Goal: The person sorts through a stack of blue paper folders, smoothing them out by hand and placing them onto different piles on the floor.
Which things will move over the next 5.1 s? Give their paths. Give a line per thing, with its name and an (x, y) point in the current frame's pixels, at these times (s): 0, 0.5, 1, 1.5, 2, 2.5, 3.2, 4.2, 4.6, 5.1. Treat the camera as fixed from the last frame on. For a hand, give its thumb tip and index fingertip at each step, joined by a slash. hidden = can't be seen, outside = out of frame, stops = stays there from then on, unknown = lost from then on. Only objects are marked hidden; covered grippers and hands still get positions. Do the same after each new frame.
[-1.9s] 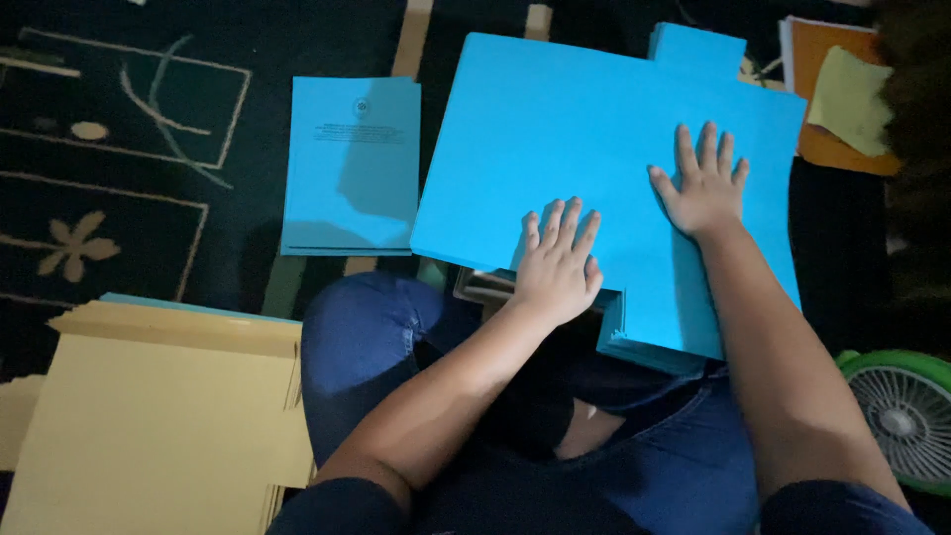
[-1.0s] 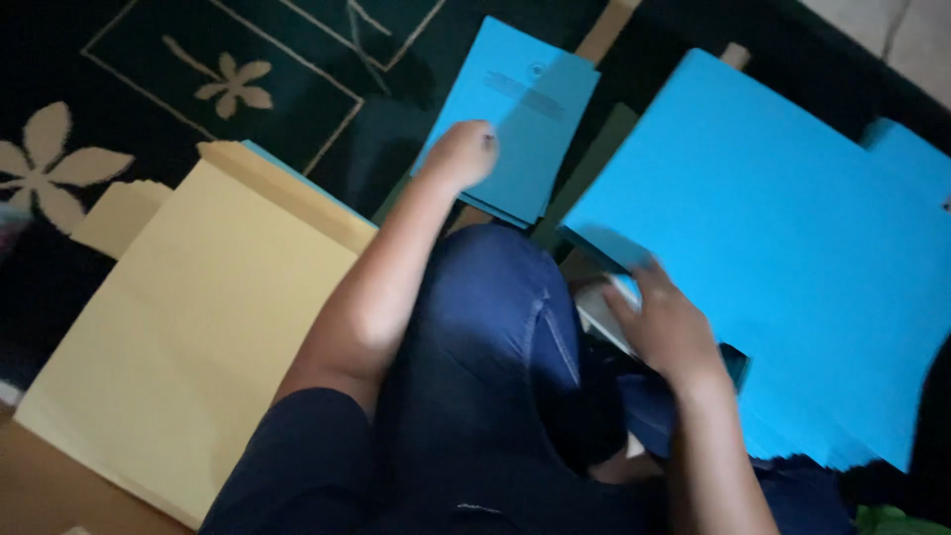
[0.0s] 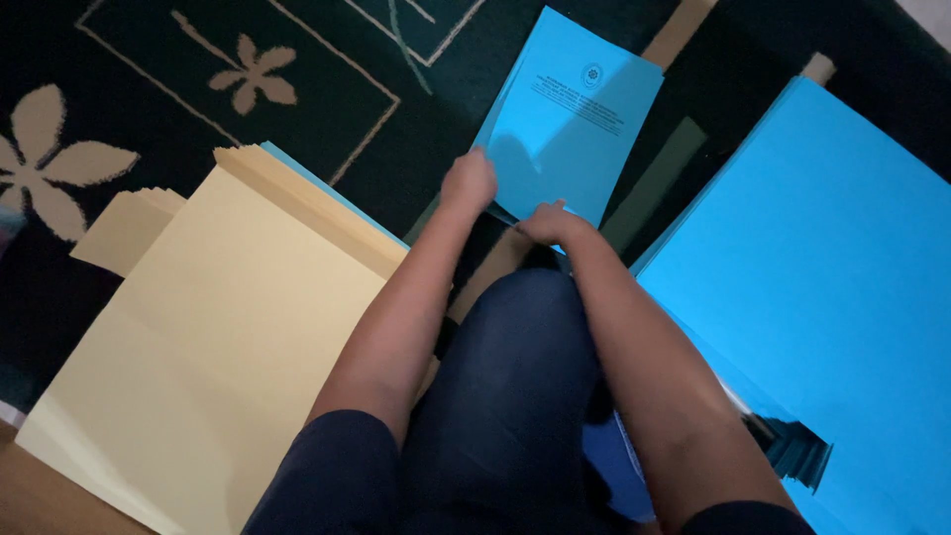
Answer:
blue paper folder with printed cover: (574, 122) (608, 92) outside outside outside outside outside (886, 309) (870, 301) (850, 285)
left hand: (486, 167)/(482, 163) (512, 158)/(532, 134) outside (879, 353)/(914, 325) (850, 401)/(894, 341) (841, 405)/(878, 340) (835, 344)/(865, 337) (846, 315)/(869, 279) (836, 313)/(858, 279) (831, 315)/(853, 275)
right hand: (513, 223)/(541, 212) (583, 185)/(598, 169) outside outside outside (947, 491)/outside outside (798, 371)/(837, 341) (841, 292)/(882, 263) (834, 277)/(891, 251)

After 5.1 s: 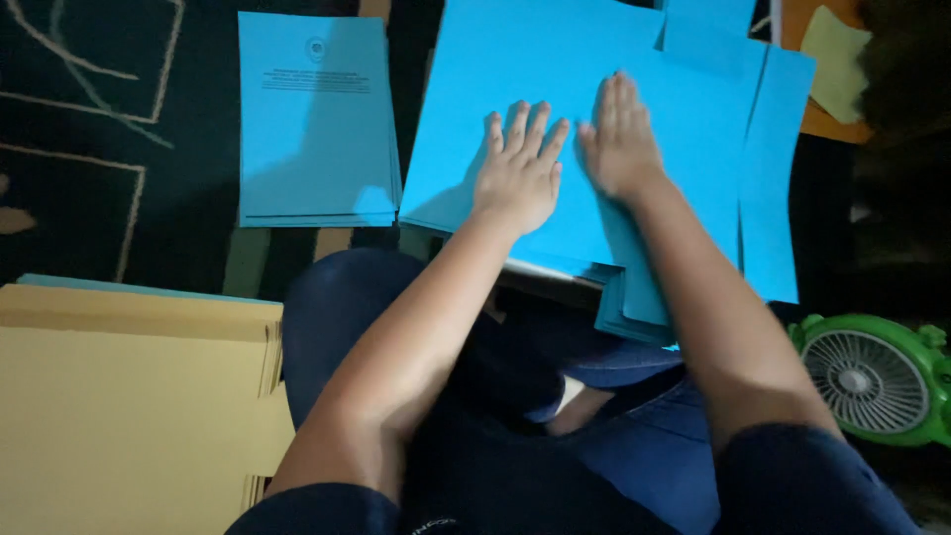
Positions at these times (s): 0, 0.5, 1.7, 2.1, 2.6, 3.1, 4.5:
blue paper folder with printed cover: (594, 126) (601, 134) (619, 141) (630, 139) (627, 142) (622, 140) (637, 148)
left hand: (563, 162)/(566, 118) (560, 159)/(560, 115) (603, 174)/(569, 123) (616, 189)/(618, 141) (617, 186)/(616, 137) (618, 188)/(616, 136) (679, 224)/(666, 175)
right hand: (580, 126)/(608, 81) (584, 120)/(608, 76) (621, 228)/(627, 194) (676, 222)/(688, 226) (727, 237)/(718, 278) (656, 218)/(672, 207) (707, 230)/(736, 206)

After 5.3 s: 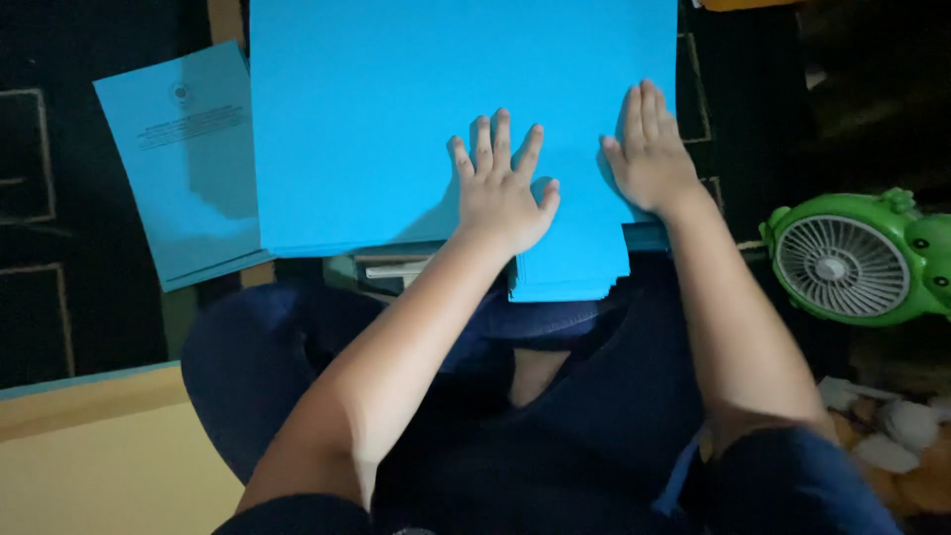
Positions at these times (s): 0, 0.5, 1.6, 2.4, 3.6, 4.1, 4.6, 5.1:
blue paper folder with printed cover: (468, 104) (447, 107) (506, 102) (475, 101) (477, 84) (437, 119) (451, 130) (482, 103)
left hand: (558, 180)/(537, 127) (554, 178)/(532, 124) outside outside (215, 98)/(205, 82) (333, 234)/(342, 238) (347, 296)/(352, 262) (507, 224)/(534, 226)
right hand: (606, 135)/(635, 89) (601, 22)/outside (600, 128)/(632, 76) outside outside/(682, 11) outside outside outside

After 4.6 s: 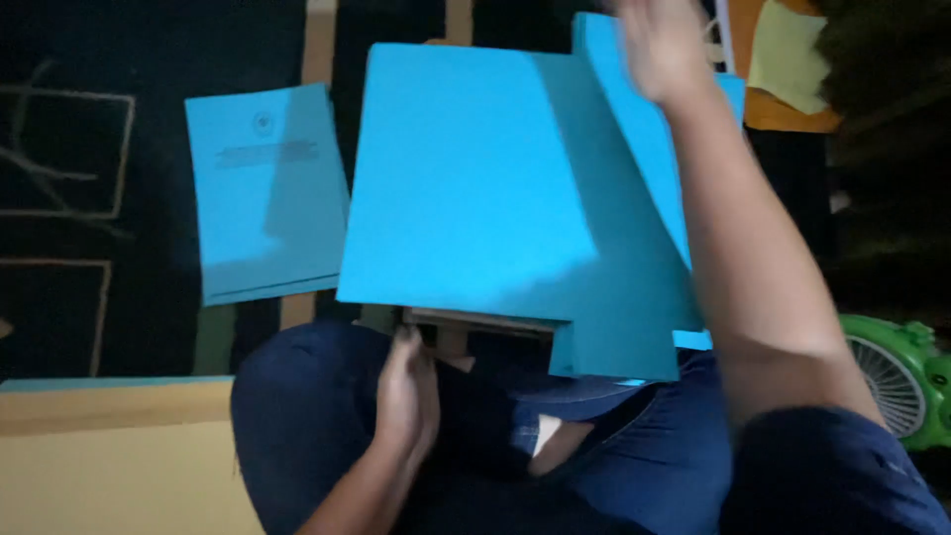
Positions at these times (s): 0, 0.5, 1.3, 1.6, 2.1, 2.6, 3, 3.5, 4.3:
blue paper folder with printed cover: (535, 193) (575, 178) (576, 189) (566, 195) (567, 222) (559, 231) (476, 217) stops
blue paper folder with printed cover: (267, 193) (267, 193) (267, 193) (267, 193) (267, 193) (267, 193) (267, 193) (283, 165) (184, 163)
stack of unfolded blue folders: (557, 201) (557, 201) (557, 201) (558, 196) (566, 216) (586, 215) (555, 205) stops
left hand: (410, 333)/(415, 298) (577, 292)/(595, 295) (438, 284)/(431, 261) (343, 143)/(358, 157) (410, 200)/(403, 186) (419, 197)/(420, 187) (265, 165)/(264, 160) (209, 271)/(209, 263) (79, 251)/(76, 218)
right hand: outside (722, 47)/(727, 52) (793, 215)/(753, 210) (754, 217)/(714, 221) (726, 274)/(720, 251) (521, 259)/(547, 204) (456, 263)/(480, 234) (312, 272)/(327, 247) (229, 270)/(254, 210)

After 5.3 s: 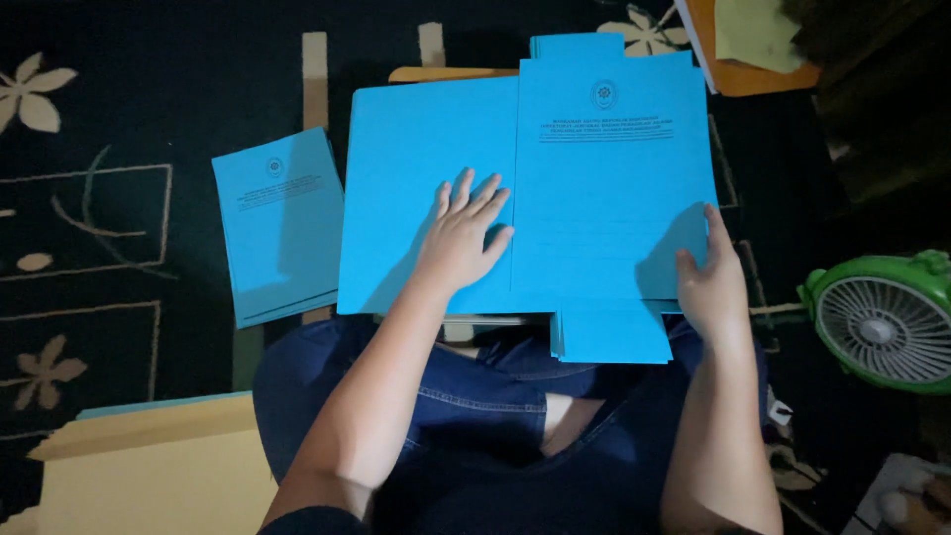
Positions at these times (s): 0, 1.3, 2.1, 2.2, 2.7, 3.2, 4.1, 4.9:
blue paper folder with printed cover: (612, 178) (614, 183) (605, 171) (609, 167) (583, 141) (513, 197) (523, 198) (524, 200)
left hand: (509, 231)/(508, 195) (523, 269)/(520, 209) (522, 254)/(518, 210) (515, 238)/(518, 213) (511, 226)/(521, 210) (266, 184)/(294, 142) (469, 219)/(466, 180) (461, 225)/(453, 185)
right hand: (685, 253)/(714, 206) (674, 259)/(704, 242) (766, 239)/(695, 199) (730, 228)/(664, 189) (548, 230)/(521, 223) (511, 284)/(498, 243) (491, 180)/(505, 140) (487, 181)/(506, 142)

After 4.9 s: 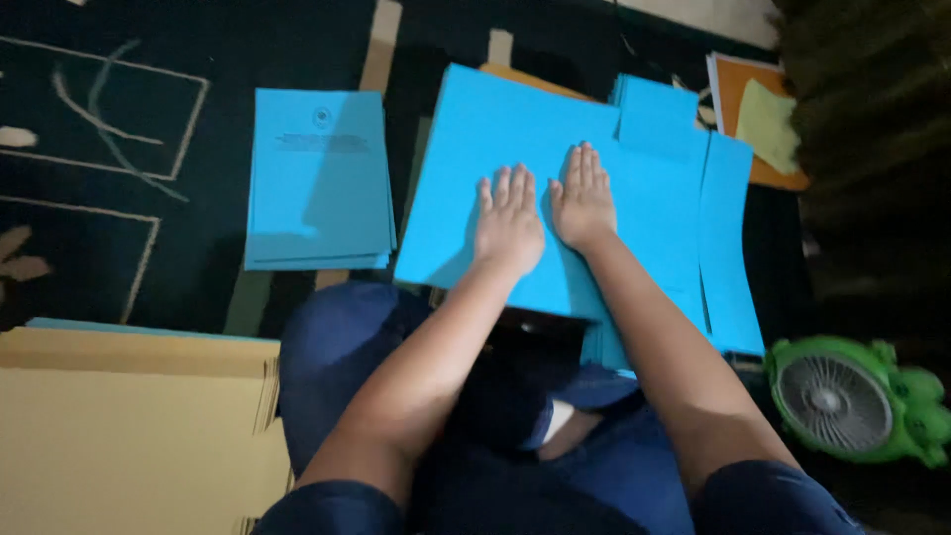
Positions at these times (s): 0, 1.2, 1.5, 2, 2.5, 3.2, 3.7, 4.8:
blue paper folder with printed cover: (576, 208) (603, 205) (616, 209) (605, 206) (605, 204) (596, 202) (594, 214) (601, 213)
left hand: (529, 213)/(528, 175) (525, 206)/(523, 166) (551, 214)/(549, 181) (580, 234)/(588, 201) stops
right hand: (553, 181)/(576, 151) (658, 268)/(585, 247) (719, 289)/(663, 250) (635, 287)/(637, 272) (635, 306)/(634, 314) (607, 257)/(624, 237) (617, 265)/(635, 237) (604, 261)/(622, 237)

